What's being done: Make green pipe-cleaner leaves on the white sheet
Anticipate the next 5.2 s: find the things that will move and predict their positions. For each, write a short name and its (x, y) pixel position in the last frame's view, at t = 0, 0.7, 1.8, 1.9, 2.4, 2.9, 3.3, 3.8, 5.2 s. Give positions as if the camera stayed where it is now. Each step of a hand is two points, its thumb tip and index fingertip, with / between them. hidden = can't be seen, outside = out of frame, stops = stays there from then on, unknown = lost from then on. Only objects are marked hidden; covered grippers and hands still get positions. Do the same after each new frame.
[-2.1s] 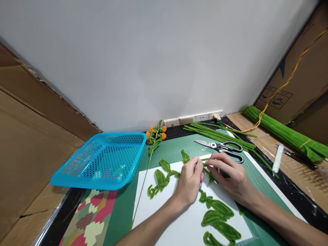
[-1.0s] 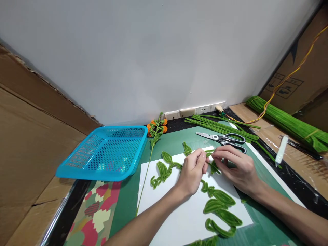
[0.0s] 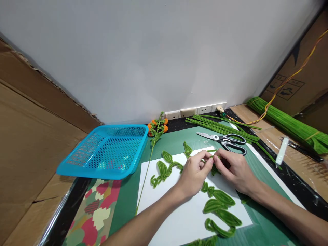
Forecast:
left hand: (216, 159)/(215, 165) (214, 165)/(215, 170) (212, 158)/(207, 170) (212, 158)/(206, 170) (209, 154)/(206, 168) (217, 161)/(215, 162) (213, 159)/(216, 164) (213, 160)/(215, 174) (210, 155)/(209, 154)
right hand: (214, 159)/(219, 167) (212, 160)/(221, 170) (212, 160)/(219, 168) (212, 160)/(219, 169) (213, 158)/(215, 164) (214, 158)/(208, 162) (215, 158)/(209, 164) (214, 159)/(209, 165) (213, 160)/(212, 161)

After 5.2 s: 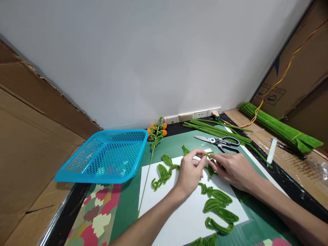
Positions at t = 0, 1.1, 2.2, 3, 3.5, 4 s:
short green pipe-cleaner piece: (207, 156) (205, 164) (207, 165) (208, 168) (202, 165) (202, 165)
left hand: (209, 156)/(207, 156) (195, 162)/(197, 161) (196, 157)/(201, 163) (196, 165)/(202, 172) (208, 183)/(215, 189) (210, 183)/(215, 190)
right hand: (211, 161)/(211, 162) (247, 172)/(240, 169) (269, 135)/(269, 137) (261, 151)/(266, 153) (299, 125)/(296, 129) (261, 146)/(266, 150)

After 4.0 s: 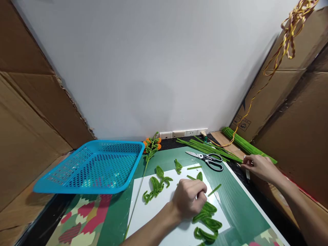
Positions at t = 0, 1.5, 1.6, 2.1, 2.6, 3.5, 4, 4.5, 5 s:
long green pipe cleaner: (228, 156) hidden (282, 115) (195, 180) (198, 162) (194, 170) (194, 165) (197, 172) (210, 168)
left hand: (201, 192)/(205, 199) (204, 195)/(209, 200) (203, 190)/(211, 192) (201, 176)/(206, 174) (185, 157)/(190, 164) (175, 156)/(181, 168) (182, 156)/(184, 167) (187, 161)/(191, 173) (205, 172)/(209, 179)

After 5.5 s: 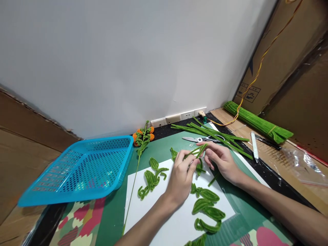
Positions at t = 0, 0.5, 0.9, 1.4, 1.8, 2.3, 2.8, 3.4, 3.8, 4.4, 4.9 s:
long green pipe cleaner: (200, 151) (197, 150) (196, 173) (188, 173) (204, 159) (200, 156) (200, 155) (197, 158) (201, 157) (199, 158) (197, 160)
left hand: (197, 159)/(201, 165) (200, 163)/(202, 169) (189, 158)/(190, 160) (174, 152)/(181, 166) (201, 166)/(208, 175) (198, 164)/(200, 175) (199, 165)/(205, 173) (203, 168)/(206, 173) (206, 171)/(210, 174) (206, 172)/(209, 175) (205, 173)/(208, 175)
right hand: (205, 150)/(197, 146) (202, 153)/(200, 158) (202, 150)/(202, 155) (201, 153)/(200, 158) (204, 156)/(199, 156) (205, 153)/(202, 154) (203, 156)/(197, 151) (201, 155)/(201, 156) (203, 157)/(202, 157) (201, 159)/(200, 159) (200, 159)/(198, 161)

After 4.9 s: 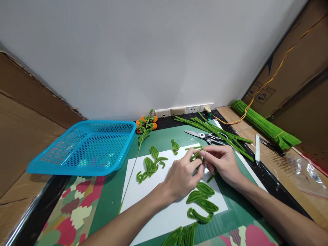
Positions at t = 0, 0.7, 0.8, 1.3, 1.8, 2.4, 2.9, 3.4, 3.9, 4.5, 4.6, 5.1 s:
long green pipe cleaner: (197, 154) (199, 157) (199, 156) (197, 150) (195, 150) (195, 152) (197, 152) (200, 148) (199, 147) (200, 148) (200, 148) (202, 146)
left hand: (203, 166)/(205, 169) (194, 156)/(196, 151) (196, 156)/(198, 155) (196, 153)/(196, 159) (195, 151)/(198, 150) (198, 152)/(199, 160) (199, 154)/(201, 162) (194, 150)/(188, 164) (191, 150)/(184, 163) (188, 147)/(182, 160) (188, 146)/(182, 160) (188, 151)/(183, 164)
right hand: (200, 153)/(197, 155) (203, 150)/(203, 158) (203, 150)/(203, 158) (203, 149)/(199, 150) (204, 146)/(200, 146) (204, 146)/(200, 147) (203, 147)/(201, 149) (209, 140)/(207, 144) (213, 139)/(209, 139) (217, 138)/(211, 139) (217, 137)/(212, 138) (219, 136)/(214, 136)

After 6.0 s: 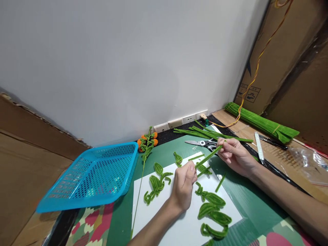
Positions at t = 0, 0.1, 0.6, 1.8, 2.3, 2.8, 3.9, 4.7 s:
long green pipe cleaner: (208, 158) (209, 157) (209, 157) (202, 154) (203, 152) (203, 156) (203, 160) (205, 162)
left hand: (193, 164)/(191, 179) (195, 165)/(192, 180) (195, 164)/(191, 179) (188, 160)/(188, 174) (190, 160)/(189, 173) (197, 163)/(199, 174) (200, 163)/(202, 172) (198, 162)/(201, 172)
right hand: (222, 144)/(219, 146) (224, 144)/(221, 146) (224, 142)/(221, 143) (220, 142)/(216, 141) (219, 140)/(216, 140) (214, 145)/(214, 148) (203, 161)/(200, 161) (203, 165)/(200, 164)

